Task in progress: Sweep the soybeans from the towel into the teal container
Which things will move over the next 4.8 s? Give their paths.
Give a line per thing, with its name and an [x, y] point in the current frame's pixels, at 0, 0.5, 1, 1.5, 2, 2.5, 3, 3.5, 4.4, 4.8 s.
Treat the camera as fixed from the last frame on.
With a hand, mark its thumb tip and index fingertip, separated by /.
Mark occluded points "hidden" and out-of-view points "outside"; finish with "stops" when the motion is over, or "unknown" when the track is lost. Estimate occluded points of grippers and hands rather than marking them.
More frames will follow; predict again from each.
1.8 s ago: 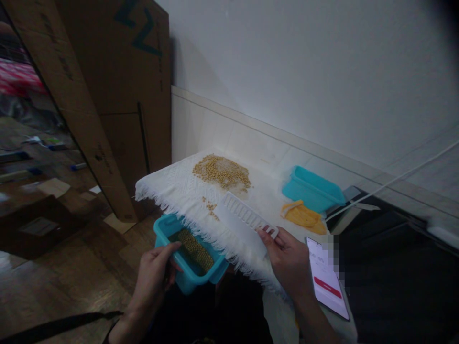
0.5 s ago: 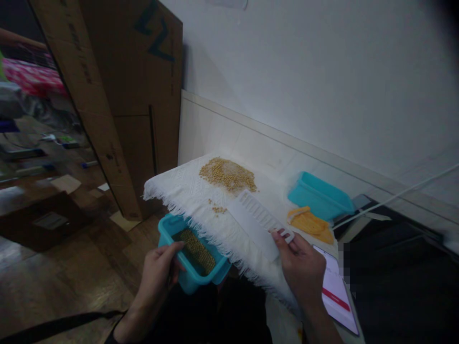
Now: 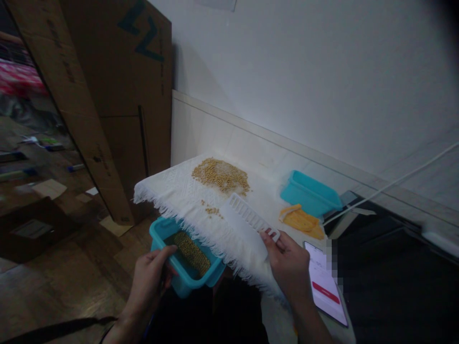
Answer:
white slotted plastic scraper: [248, 226] [247, 225] [243, 224] [239, 228] [233, 218] [234, 223] [235, 219] [240, 219] [235, 222] [235, 218]
small cluster of soybeans: [212, 210] [212, 210] [212, 210] [212, 210] [206, 213] [205, 215] [202, 204] [206, 210] [206, 210] [201, 203]
right hand: [264, 234]/[262, 232] [261, 235]/[260, 233] [256, 233]/[255, 231] [254, 236]/[252, 235] [248, 229]/[246, 228] [249, 233]/[246, 231] [252, 230]/[249, 233] [256, 228]/[254, 229] [249, 233]/[247, 232] [250, 227]/[248, 228]

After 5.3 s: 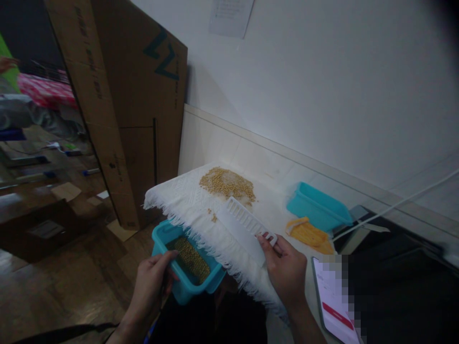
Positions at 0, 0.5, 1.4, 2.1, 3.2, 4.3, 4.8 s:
teal container with soybeans: [189, 261] [188, 261] [184, 257] [184, 257] [176, 248] [170, 244] [168, 244]
white slotted plastic scraper: [246, 228] [239, 227] [241, 222] [233, 221] [229, 218] [213, 216] [216, 218]
small cluster of soybeans: [213, 217] [213, 217] [213, 217] [208, 215] [198, 215] [186, 213] hidden
left hand: [177, 249]/[175, 274] [176, 249]/[173, 274] [173, 247]/[172, 271] [172, 246]/[170, 271] [165, 244]/[161, 265] [159, 237]/[156, 258] [157, 236]/[152, 257]
right hand: [260, 238]/[259, 242] [253, 236]/[251, 236] [254, 230]/[252, 230] [246, 229]/[245, 231] [242, 227]/[240, 228] [224, 223]/[223, 225] [227, 229]/[225, 232]

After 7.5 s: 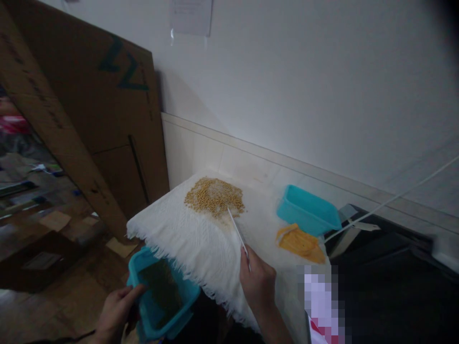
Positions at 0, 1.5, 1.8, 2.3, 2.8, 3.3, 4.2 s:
white slotted plastic scraper: [237, 231] [206, 228] [223, 206] [214, 201] [217, 206] [221, 194] [216, 198]
right hand: [246, 252]/[243, 246] [219, 228]/[220, 228] [236, 208]/[237, 209] [222, 199]/[226, 199] [228, 204]/[229, 202] [232, 192]/[233, 192] [228, 196]/[229, 196]

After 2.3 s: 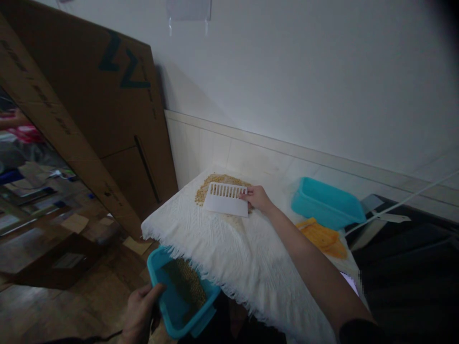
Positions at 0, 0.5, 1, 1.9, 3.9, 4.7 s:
white slotted plastic scraper: [227, 199] [230, 204] [233, 191] [229, 196] [230, 198] [229, 222]
right hand: [235, 197]/[238, 195] [242, 201]/[242, 199] [245, 189]/[245, 188] [241, 193]/[241, 192] [242, 196]/[242, 196] [246, 224]/[236, 223]

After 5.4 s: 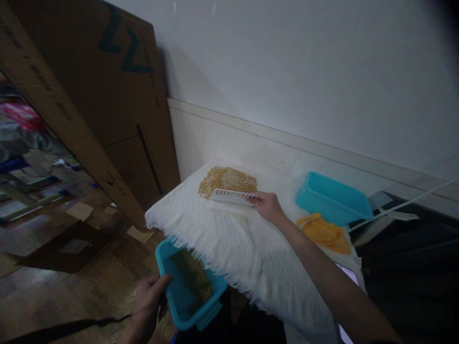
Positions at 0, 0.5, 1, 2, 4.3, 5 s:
teal container with soybeans: [189, 283] [190, 284] [190, 285] [180, 278] [173, 273] [172, 272]
white slotted plastic scraper: [233, 198] [233, 209] [232, 214] [287, 248] [252, 231] [205, 216]
left hand: [173, 271]/[167, 292] [173, 271]/[166, 293] [173, 272]/[166, 293] [166, 269]/[157, 288] [158, 266]/[152, 286] unknown
right hand: [248, 199]/[244, 197] [250, 213]/[242, 212] [248, 216]/[240, 215] [295, 259]/[308, 250] [255, 252]/[252, 234] [208, 240]/[207, 223]

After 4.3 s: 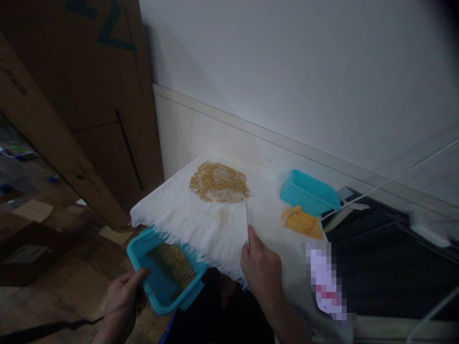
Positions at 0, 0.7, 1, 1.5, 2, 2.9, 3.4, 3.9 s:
teal container with soybeans: [167, 270] [167, 270] [167, 269] [166, 269] [169, 270] [178, 271] [184, 276] [186, 275]
white slotted plastic scraper: [247, 224] [202, 211] [193, 206] [216, 214] [202, 208] [204, 212] [206, 213] [189, 198]
right hand: [251, 242]/[248, 226] [206, 234]/[204, 217] [196, 228]/[195, 210] [224, 228]/[219, 218] [211, 225]/[206, 214] unknown

